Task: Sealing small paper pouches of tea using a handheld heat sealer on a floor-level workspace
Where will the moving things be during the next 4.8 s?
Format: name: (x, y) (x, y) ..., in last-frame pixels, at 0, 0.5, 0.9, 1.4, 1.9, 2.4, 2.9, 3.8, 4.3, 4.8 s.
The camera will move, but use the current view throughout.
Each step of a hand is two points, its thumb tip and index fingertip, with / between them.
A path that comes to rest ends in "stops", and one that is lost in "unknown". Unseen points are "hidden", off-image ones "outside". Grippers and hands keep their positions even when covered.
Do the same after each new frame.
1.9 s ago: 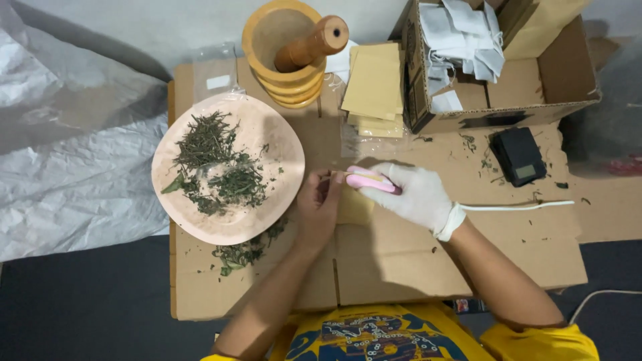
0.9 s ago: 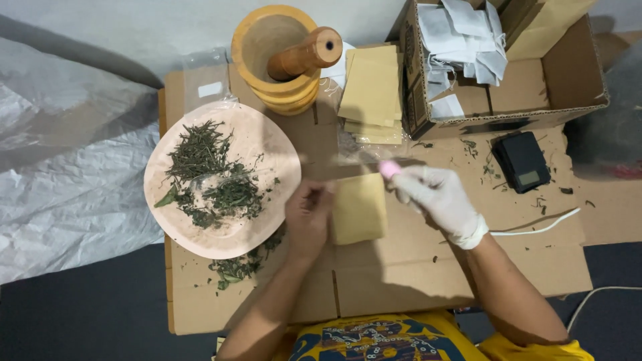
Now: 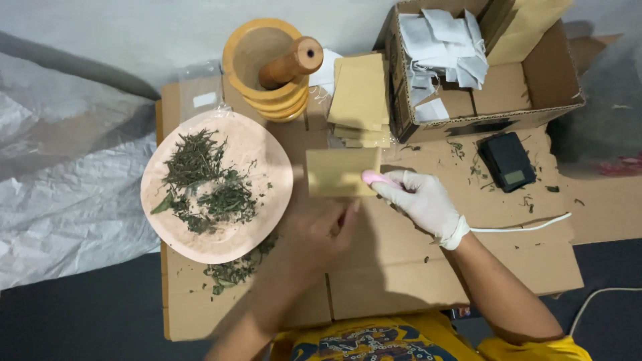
pink handheld heat sealer: (384, 182) (373, 188) (371, 192) (400, 193) (379, 190) (370, 194) (398, 201) (373, 198) (396, 206) (371, 205)
small brown paper pouch: (343, 172) (338, 163) (336, 163) (334, 168) (331, 164) (333, 164) (330, 171) stops
right hand: (377, 189)/(376, 188) (369, 192)/(368, 197) (368, 194)/(367, 201) (388, 171)/(384, 188) (372, 200)/(374, 200) (370, 191)/(369, 208) (385, 173)/(378, 199) (364, 207)/(366, 208) (378, 184)/(375, 202) (361, 215)/(361, 210)

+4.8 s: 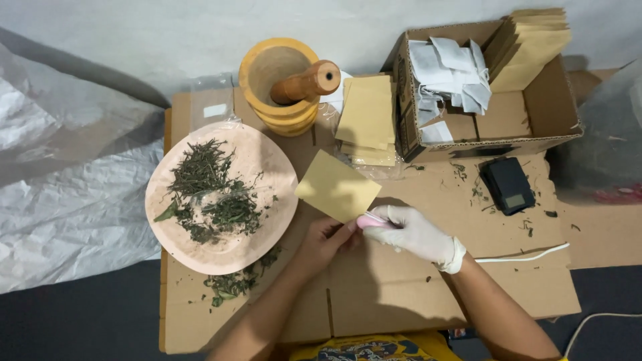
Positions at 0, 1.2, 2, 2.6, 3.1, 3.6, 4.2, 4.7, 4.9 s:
pink handheld heat sealer: (377, 223) (410, 225) (376, 222) (396, 208) (380, 221) (401, 205) (390, 215) (404, 216) (404, 214)
small brown paper pouch: (338, 188) (341, 191) (343, 194) (339, 193) (350, 190) (350, 193) (357, 187) (334, 206) (335, 199)
left hand: (353, 222)/(357, 238) (356, 231)/(355, 247) (359, 232)/(362, 245) (355, 232)/(356, 248) (361, 230)/(361, 247) (362, 233)/(363, 251) (366, 234)/(359, 253) (368, 221)/(377, 242) (363, 224)/(373, 242)
right hand: (367, 233)/(366, 228) (392, 198)/(390, 212) (370, 232)/(368, 230) (385, 202)/(382, 212) (375, 231)/(374, 232) (395, 210)/(392, 216) (378, 227)/(382, 215) (377, 206)/(377, 187) (378, 205)/(379, 187)

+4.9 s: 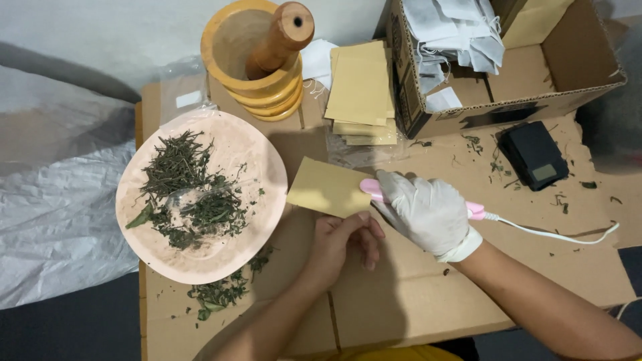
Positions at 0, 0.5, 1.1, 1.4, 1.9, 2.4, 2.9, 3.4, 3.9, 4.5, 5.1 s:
pink handheld heat sealer: (413, 199) (432, 185) (425, 186) (416, 177) (400, 196) (399, 195) (398, 196) (395, 199) (397, 196) (392, 200) (403, 186)
small brown paper pouch: (330, 189) (348, 178) (354, 195) (348, 205) (363, 217) (367, 218) (364, 219) (361, 226) (356, 219) (367, 230) (372, 223)
left hand: (365, 215)/(379, 235) (359, 239)/(368, 241) (344, 207)/(355, 211) (330, 193)/(327, 204) (349, 190)/(350, 191) (362, 210)/(366, 195) (365, 211)/(372, 204) (351, 200)/(349, 193) (342, 194)/(343, 189) (360, 207)/(361, 202) (360, 203)/(351, 212)
right hand: (382, 191)/(380, 169) (397, 169)/(408, 156) (386, 179)/(390, 159) (397, 198)/(401, 150) (382, 216)/(386, 179) (394, 208)/(393, 187) (391, 210)/(390, 187) (390, 213)/(394, 188) (392, 210)/(395, 184) (385, 214)/(386, 195) (394, 199)/(396, 194)

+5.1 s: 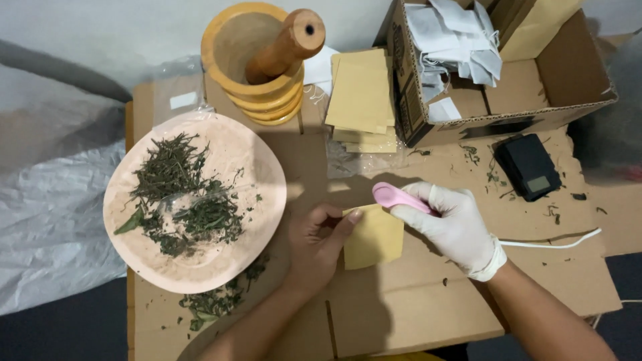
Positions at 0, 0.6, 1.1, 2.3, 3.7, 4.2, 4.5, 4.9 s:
pink handheld heat sealer: (403, 200) (398, 205) (410, 200) (392, 214) (403, 199) (428, 213) (427, 212) (418, 203)
small brown paper pouch: (372, 237) (365, 230) (366, 209) (359, 189) (346, 185) (347, 183) (347, 180) (334, 179)
left hand: (360, 215)/(351, 225) (358, 213)/(351, 215) (356, 212)/(344, 204) (368, 226)/(365, 214) (370, 224)/(360, 251) (367, 226)/(360, 247) (364, 227)/(358, 244) (355, 220)/(351, 234)
right hand: (394, 212)/(397, 207) (385, 219)/(389, 209) (393, 214)/(398, 205) (381, 225)/(381, 207) (399, 201)/(395, 208) (411, 173)/(411, 212) (419, 167)/(408, 204) (406, 190)/(393, 196)

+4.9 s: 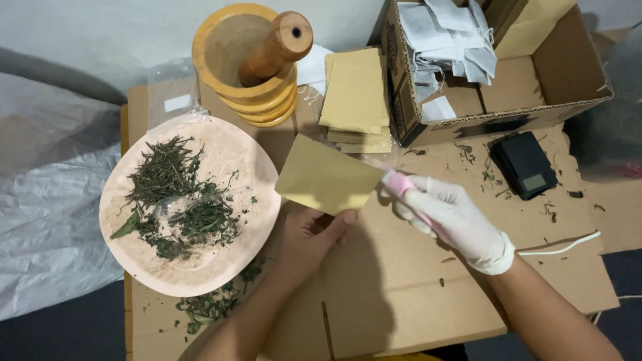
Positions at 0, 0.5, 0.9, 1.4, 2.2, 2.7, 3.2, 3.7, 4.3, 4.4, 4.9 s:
pink handheld heat sealer: (413, 201) (400, 194) (389, 211) (387, 216) (392, 208) (389, 202) (390, 204) (389, 206) (394, 214) (394, 215) (385, 210)
small brown paper pouch: (328, 178) (336, 172) (342, 199) (343, 203) (344, 209) (344, 209) (351, 216) (350, 216) (348, 214) (351, 217) (357, 231)
left hand: (350, 219)/(347, 233) (355, 231)/(341, 247) (357, 213)/(359, 205) (360, 215)/(358, 210) (358, 232)/(351, 220) (337, 218)/(336, 216) (346, 206)/(331, 190) (360, 221)/(353, 216) (359, 217)/(349, 214) (359, 221)/(350, 216) (363, 233)/(362, 225)
right hand: (401, 187)/(388, 193) (387, 207)/(394, 188) (376, 214)/(379, 193) (367, 217)/(374, 194) (373, 211)/(382, 190) (373, 213)/(378, 186) (374, 221)/(381, 192) (380, 218)/(384, 199) (378, 252)/(378, 196) (382, 252)/(372, 191) (375, 230)/(378, 200)

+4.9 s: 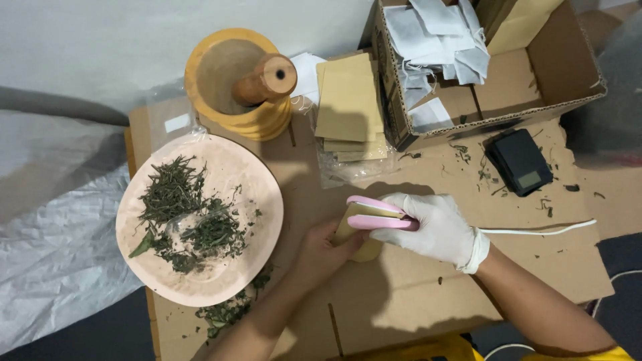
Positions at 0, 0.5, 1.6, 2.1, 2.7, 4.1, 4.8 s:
pink handheld heat sealer: (383, 215) (379, 215) (377, 201) (383, 195) (376, 223) (382, 217) (392, 209)
small brown paper pouch: (359, 235) (359, 235) (365, 234) (366, 226) (362, 255) (356, 244) (353, 226)
left hand: (364, 237)/(364, 228) (363, 237)/(364, 229) (364, 234)/(363, 238) (365, 244)/(361, 238) (357, 240)/(362, 242) (350, 229)/(350, 243) (349, 224)/(350, 222)
right hand: (374, 234)/(375, 206) (374, 231)/(377, 211) (384, 213)/(380, 212) (388, 206)/(385, 203) (374, 236)/(376, 219) (379, 231)/(388, 206) (390, 224)/(395, 207)

